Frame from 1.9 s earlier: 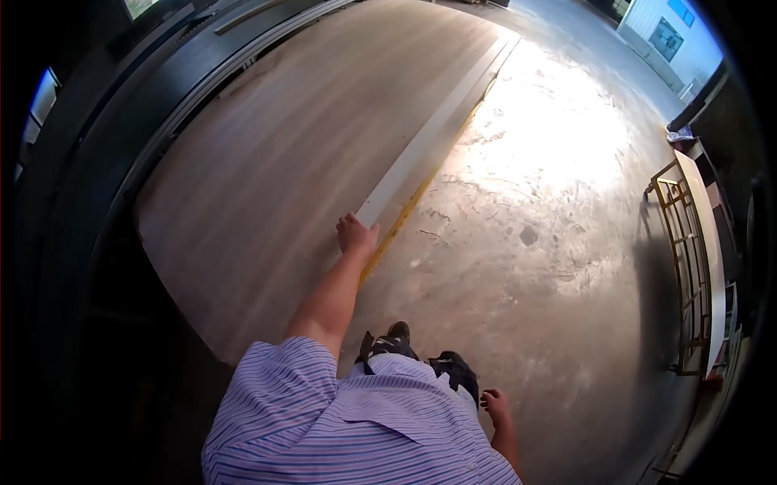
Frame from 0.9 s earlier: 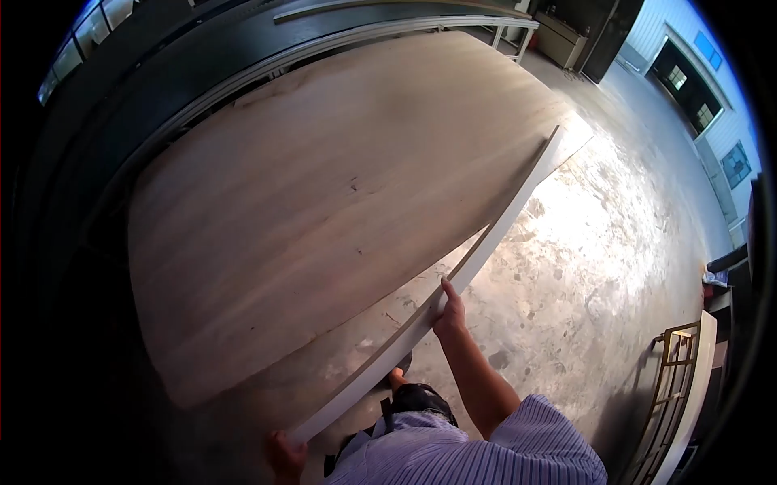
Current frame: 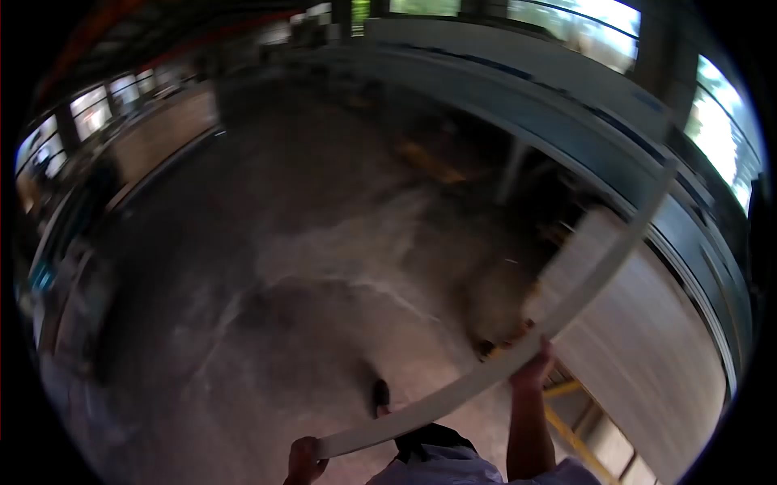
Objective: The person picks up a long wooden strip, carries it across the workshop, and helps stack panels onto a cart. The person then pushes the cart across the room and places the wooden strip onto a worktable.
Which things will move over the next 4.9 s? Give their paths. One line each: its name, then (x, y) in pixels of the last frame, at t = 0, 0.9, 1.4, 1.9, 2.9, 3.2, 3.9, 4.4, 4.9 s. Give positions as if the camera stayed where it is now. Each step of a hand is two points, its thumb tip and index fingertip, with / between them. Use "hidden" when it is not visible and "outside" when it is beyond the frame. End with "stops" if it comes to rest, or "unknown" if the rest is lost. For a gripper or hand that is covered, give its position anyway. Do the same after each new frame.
long white-faced wooden strip: (546, 332) (264, 124) (259, 92) (280, 75) (270, 82) (266, 85) (266, 80) (266, 84) (265, 75)
left hand: (329, 460)/(317, 442) (184, 220)/(186, 216) (204, 184)/(201, 185) (221, 158)/(221, 162) (234, 117)/(234, 119) (240, 95)/(239, 97) (241, 99)/(240, 100) (241, 76)/(242, 77) (242, 85)/(242, 86)
right hand: (547, 337)/(531, 323) (254, 129)/(256, 130) (253, 98)/(257, 95) (271, 79)/(276, 75) (267, 84)/(269, 83) (263, 83)/(265, 83) (264, 79)/(266, 78) (264, 81)/(266, 81) (261, 73)/(263, 72)

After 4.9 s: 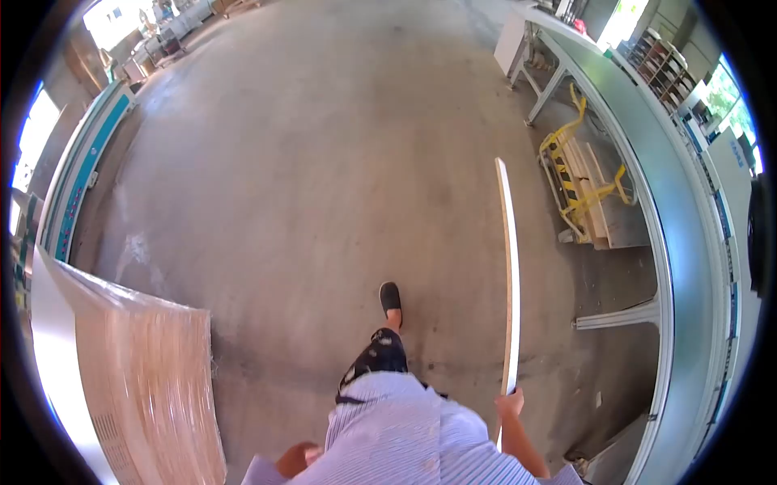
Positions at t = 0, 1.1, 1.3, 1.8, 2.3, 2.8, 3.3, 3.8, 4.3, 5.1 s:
long white-faced wooden strip: (511, 346) (462, 28) (447, 12) outside outside outside outside outside outside outside
left hand: (316, 436)/(313, 439) (370, 48)/(366, 53) outside (385, 0)/(383, 3) outside outside outside outside outside outside
right hand: (496, 400)/(510, 394) (459, 35)/(464, 36) (445, 16)/(450, 19) outside outside outside outside outside outside outside

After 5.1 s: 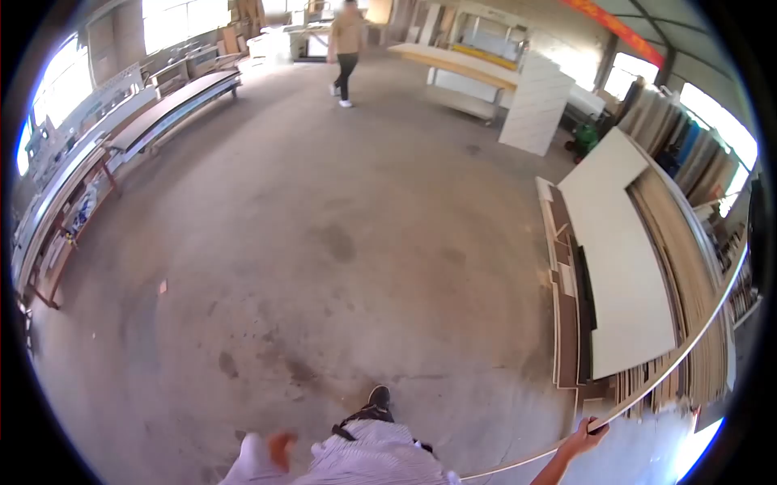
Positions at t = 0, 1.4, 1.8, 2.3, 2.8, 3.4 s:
long white-faced wooden strip: (631, 401) (540, 101) (554, 89) (550, 77) stops
left hand: (296, 437)/(296, 433) (542, 94)/(544, 96) (548, 89)/(548, 90) (541, 82)/(540, 81) (496, 116)/(494, 118) (513, 98)/(511, 99)
right hand: (589, 421)/(599, 419) (544, 121)/(553, 122) (550, 73)/(554, 72) (546, 71)/(549, 71) (544, 76)/(547, 77) (543, 78)/(545, 79)

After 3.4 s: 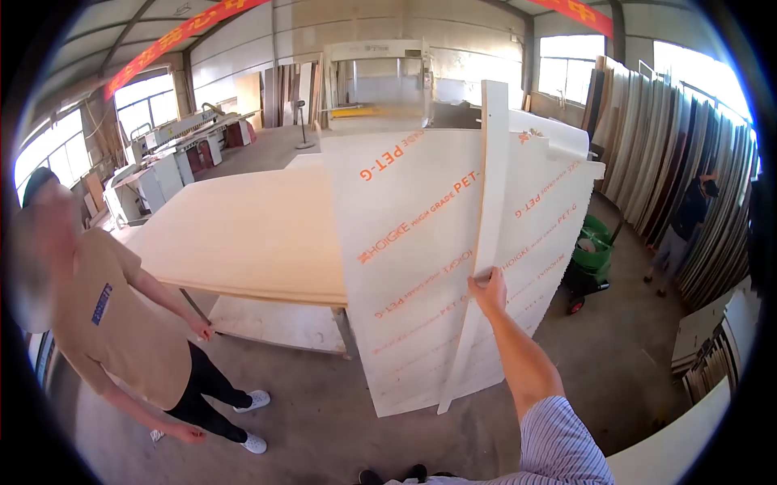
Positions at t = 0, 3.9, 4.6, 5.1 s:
left hand: (329, 462)/(325, 459) (325, 421)/(330, 414) outside (331, 432)/(333, 433)
right hand: (471, 279)/(488, 273) (464, 451)/(467, 450) (484, 327)/(501, 315) (472, 268)/(496, 258)

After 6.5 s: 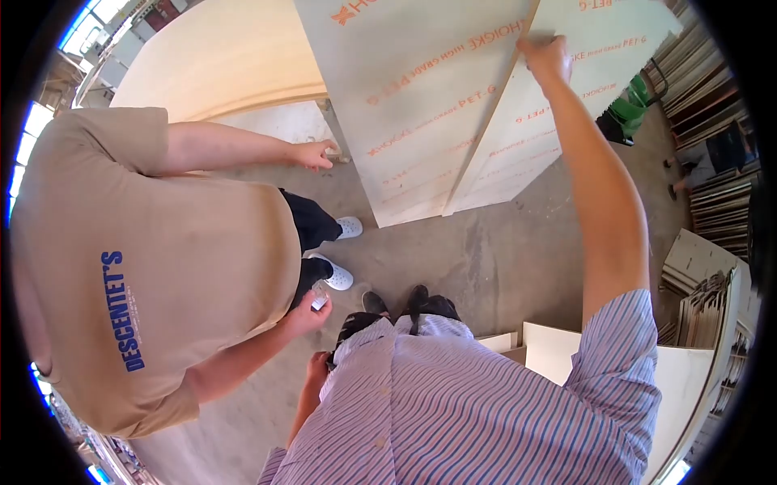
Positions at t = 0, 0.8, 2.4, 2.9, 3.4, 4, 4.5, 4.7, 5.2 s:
long white-faced wooden strip: (540, 34) (543, 39) hidden hidden (725, 271) (737, 252) (741, 243) (742, 242) (739, 253)

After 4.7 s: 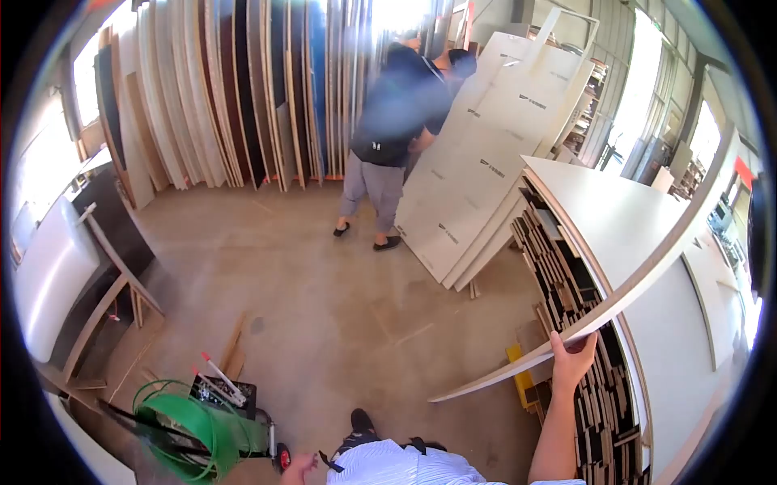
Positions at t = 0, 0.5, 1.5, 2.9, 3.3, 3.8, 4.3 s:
long white-faced wooden strip: (597, 316) (571, 258) (541, 233) (539, 218) (540, 219) (549, 222) (559, 235)
left hand: (315, 453)/(316, 457) (327, 349)/(326, 353) (366, 285)/(363, 292) (370, 287)/(368, 294) (366, 289)/(366, 292) (390, 298)/(390, 300) (418, 283)/(416, 286)
right hand: (557, 335)/(582, 324) (536, 267)/(561, 266) (514, 240)/(543, 234) (509, 228)/(534, 223) (508, 233)/(535, 226) (507, 239)/(536, 232) (517, 248)/(548, 248)

